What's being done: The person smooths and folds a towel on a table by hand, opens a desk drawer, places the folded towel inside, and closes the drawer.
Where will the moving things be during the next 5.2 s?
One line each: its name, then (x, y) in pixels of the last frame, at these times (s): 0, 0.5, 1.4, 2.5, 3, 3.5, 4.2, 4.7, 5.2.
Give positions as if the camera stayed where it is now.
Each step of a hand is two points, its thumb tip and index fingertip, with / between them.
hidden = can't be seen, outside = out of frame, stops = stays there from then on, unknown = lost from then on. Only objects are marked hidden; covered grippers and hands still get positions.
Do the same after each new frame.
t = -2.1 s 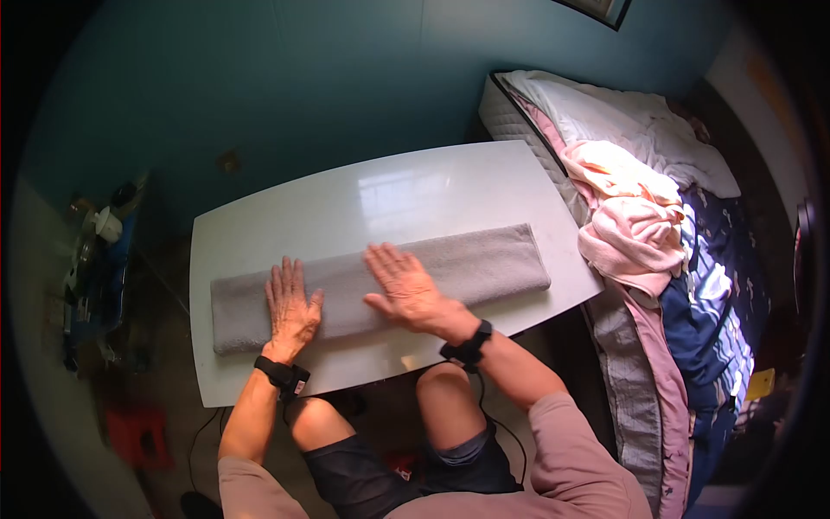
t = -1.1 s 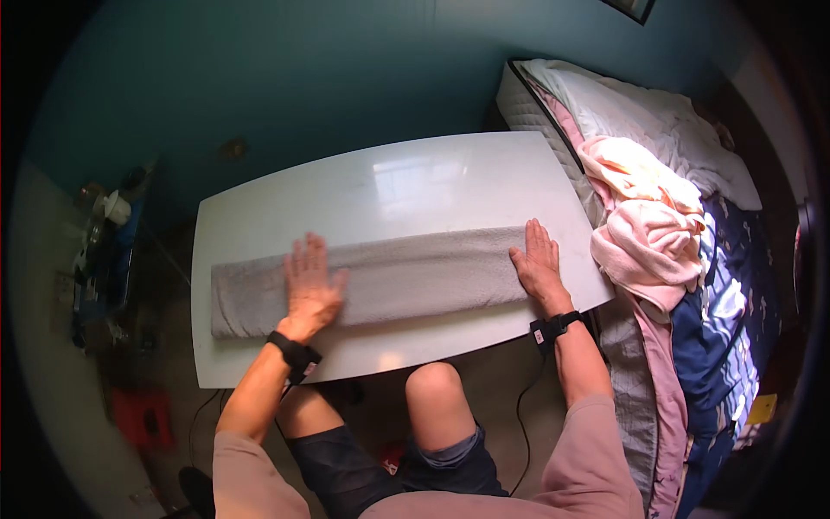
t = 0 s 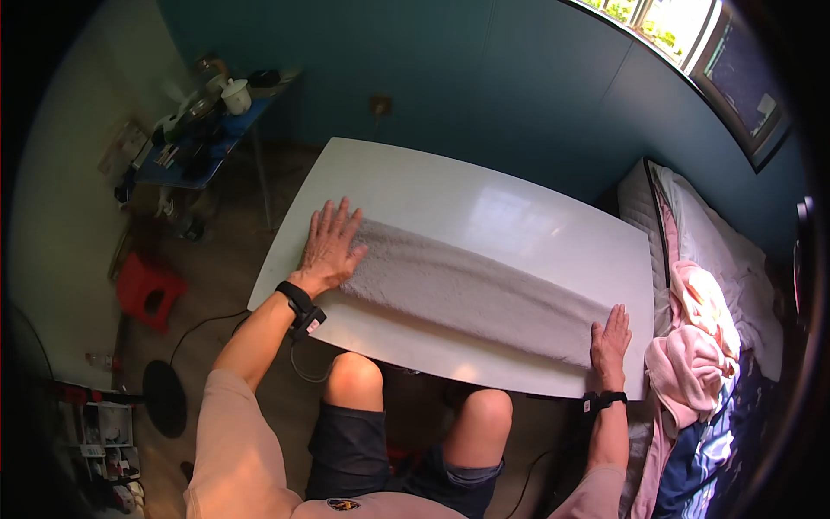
gray towel: (463, 292) (463, 292) (469, 310) (458, 310) stops
left hand: (361, 248)/(358, 209) (434, 277)/(439, 239) (362, 238)/(375, 221) (312, 316)/(330, 298) (427, 304)/(430, 264) (378, 306)/(367, 258) (476, 323)/(475, 278) (356, 301)/(339, 260) (427, 308)/(427, 267)
right hand: (597, 327)/(619, 307) (473, 308)/(489, 273) (603, 321)/(593, 302) (601, 389)/(599, 367) (446, 318)/(463, 280) (567, 347)/(590, 321) (528, 320)/(550, 291) (590, 335)/(614, 315) (592, 333)/(616, 315)

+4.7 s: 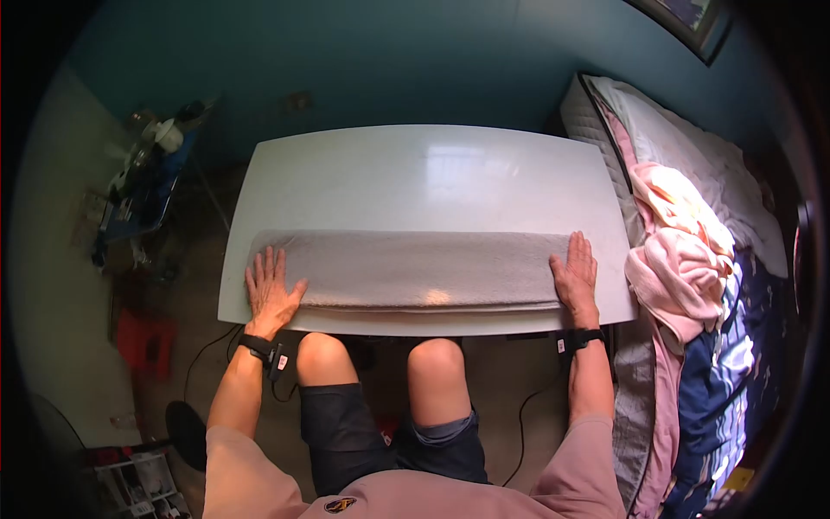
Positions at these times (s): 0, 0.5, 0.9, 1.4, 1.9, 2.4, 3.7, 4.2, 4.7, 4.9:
left hand: (302, 284)/(278, 251) (364, 272)/(356, 234) (275, 259)/(253, 234) (380, 268)/(363, 228) (294, 269)/(275, 234) (355, 267)/(335, 225) (394, 278)/(379, 234) (306, 275)/(286, 237) (291, 273)/(274, 241) (294, 275)/(287, 239)
right hand: (551, 260)/(574, 235) (554, 258)/(576, 234) (556, 258)/(577, 234) (387, 275)/(394, 231) (537, 265)/(556, 234) (473, 265)/(493, 222) (418, 273)/(431, 234) (521, 270)/(539, 236) (568, 271)/(593, 252) (574, 277)/(597, 258)

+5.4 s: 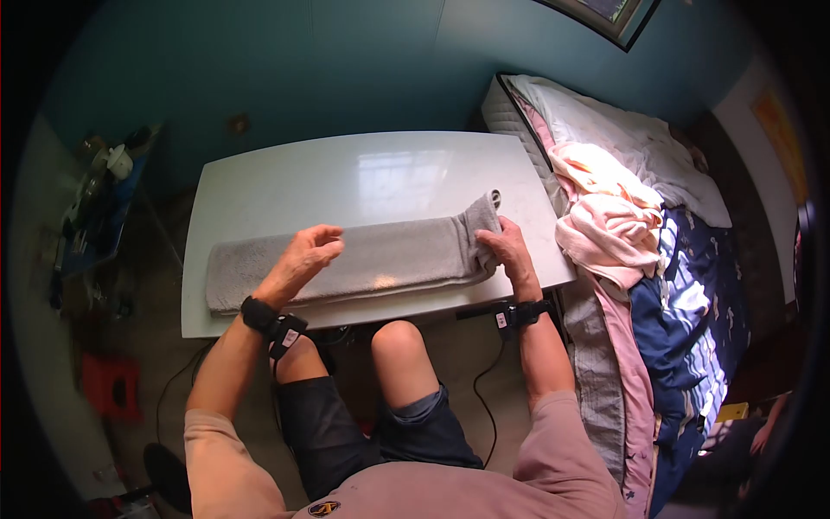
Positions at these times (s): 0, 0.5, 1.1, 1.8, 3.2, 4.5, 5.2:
gray towel: (363, 262) (338, 261) (326, 258) (296, 269) (341, 264) stops
left hand: (343, 246)/(342, 233) (390, 229)/(395, 240) (285, 230)/(286, 218) (215, 256)/(203, 257) (314, 256)/(291, 221) (275, 265)/(254, 233) (305, 264)/(288, 231)
right hand: (478, 234)/(480, 228) (379, 274)/(386, 248) (411, 296)/(402, 289) (391, 313)/(383, 289) (359, 259)/(366, 221) (355, 262)/(364, 225) (352, 266)/(356, 230)

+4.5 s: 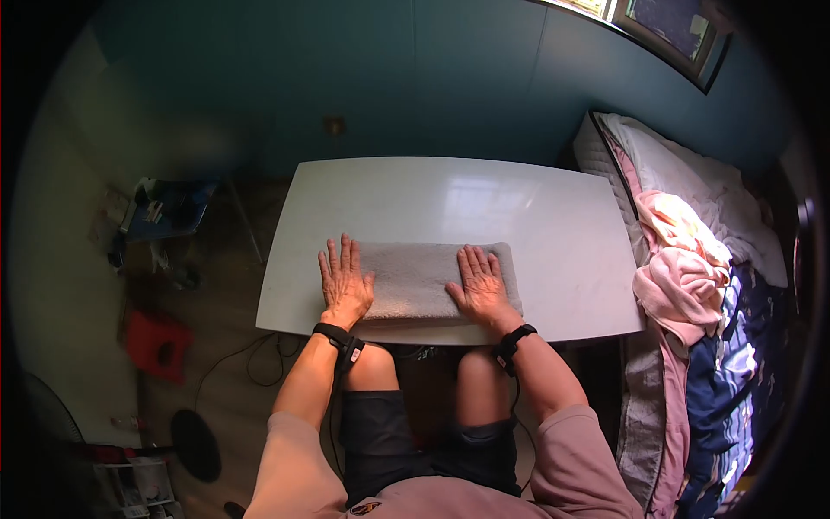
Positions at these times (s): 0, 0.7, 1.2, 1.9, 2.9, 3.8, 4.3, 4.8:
gray towel: (419, 280) (419, 280) (419, 280) (419, 280) (419, 280) (438, 281) (451, 259) (451, 259)
left hand: (368, 276)/(352, 241) (398, 279)/(386, 245) (397, 279)/(386, 244) (401, 282)/(392, 248) (387, 284)/(369, 249) (376, 271)/(374, 253) (384, 329)/(377, 322) (473, 269)/(469, 234)
right hand: (449, 286)/(462, 251) (447, 290)/(454, 255) (500, 269)/(516, 239) (485, 277)/(493, 246) (489, 279)/(499, 248) (511, 274)/(504, 250) (542, 325)/(529, 309) (473, 264)/(485, 234)

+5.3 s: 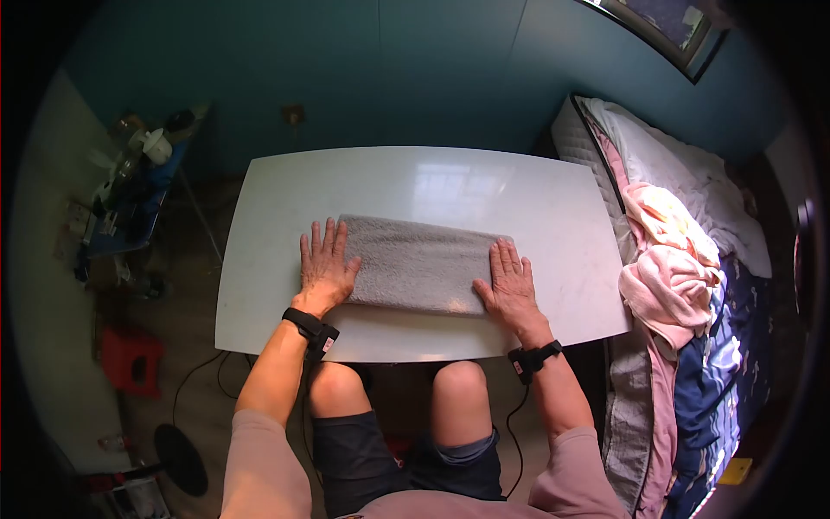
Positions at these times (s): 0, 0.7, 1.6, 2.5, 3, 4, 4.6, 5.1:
gray towel: (416, 266) (416, 266) (416, 266) (416, 266) (416, 266) (440, 379) (373, 486) (353, 477)
left hand: (355, 262)/(338, 225) (392, 256)/(376, 219) (378, 256)/(365, 219) (369, 258)/(358, 222) (358, 250)/(341, 202) (372, 418)/(391, 374) outside/(353, 486) outside/(337, 498)
right hand: (475, 282)/(495, 245) (472, 275)/(493, 239) (459, 273)/(475, 235) (463, 275)/(478, 238) (495, 285)/(524, 258) (513, 402)/(521, 366) (530, 371)/(527, 368) (525, 356)/(524, 355)

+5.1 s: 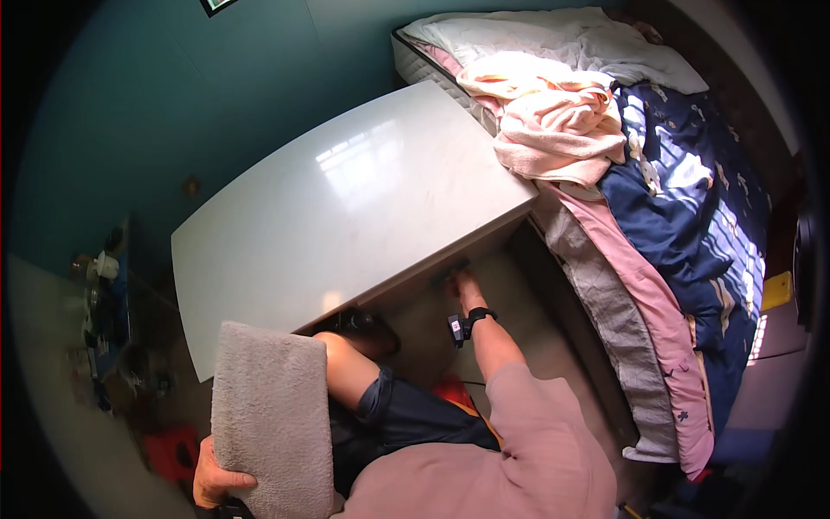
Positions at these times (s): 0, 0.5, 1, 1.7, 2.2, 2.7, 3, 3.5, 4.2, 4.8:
gray towel: (272, 419) (299, 372) (459, 367) (440, 302) (419, 307) (422, 306) (420, 305) (425, 306) (410, 299) (410, 299)
white desk drawer: (438, 267) (465, 291) (473, 313) (473, 313) (473, 313) (473, 313) (473, 313) (473, 313) (473, 313) (463, 286)
left hand: (257, 484)/(252, 433) (263, 417)/(271, 349) (446, 358)/(451, 339) (346, 295)/(338, 252) (353, 300)/(342, 254) stops
right hand: (452, 271)/(452, 271) (485, 320)/(479, 324) (513, 326)/(469, 325) (457, 268)/(453, 263) (421, 276)/(423, 266) (433, 293)/(438, 270) (427, 280)/(432, 269) (436, 275)/(444, 268) (444, 284)/(460, 287) (466, 327)/(470, 325)

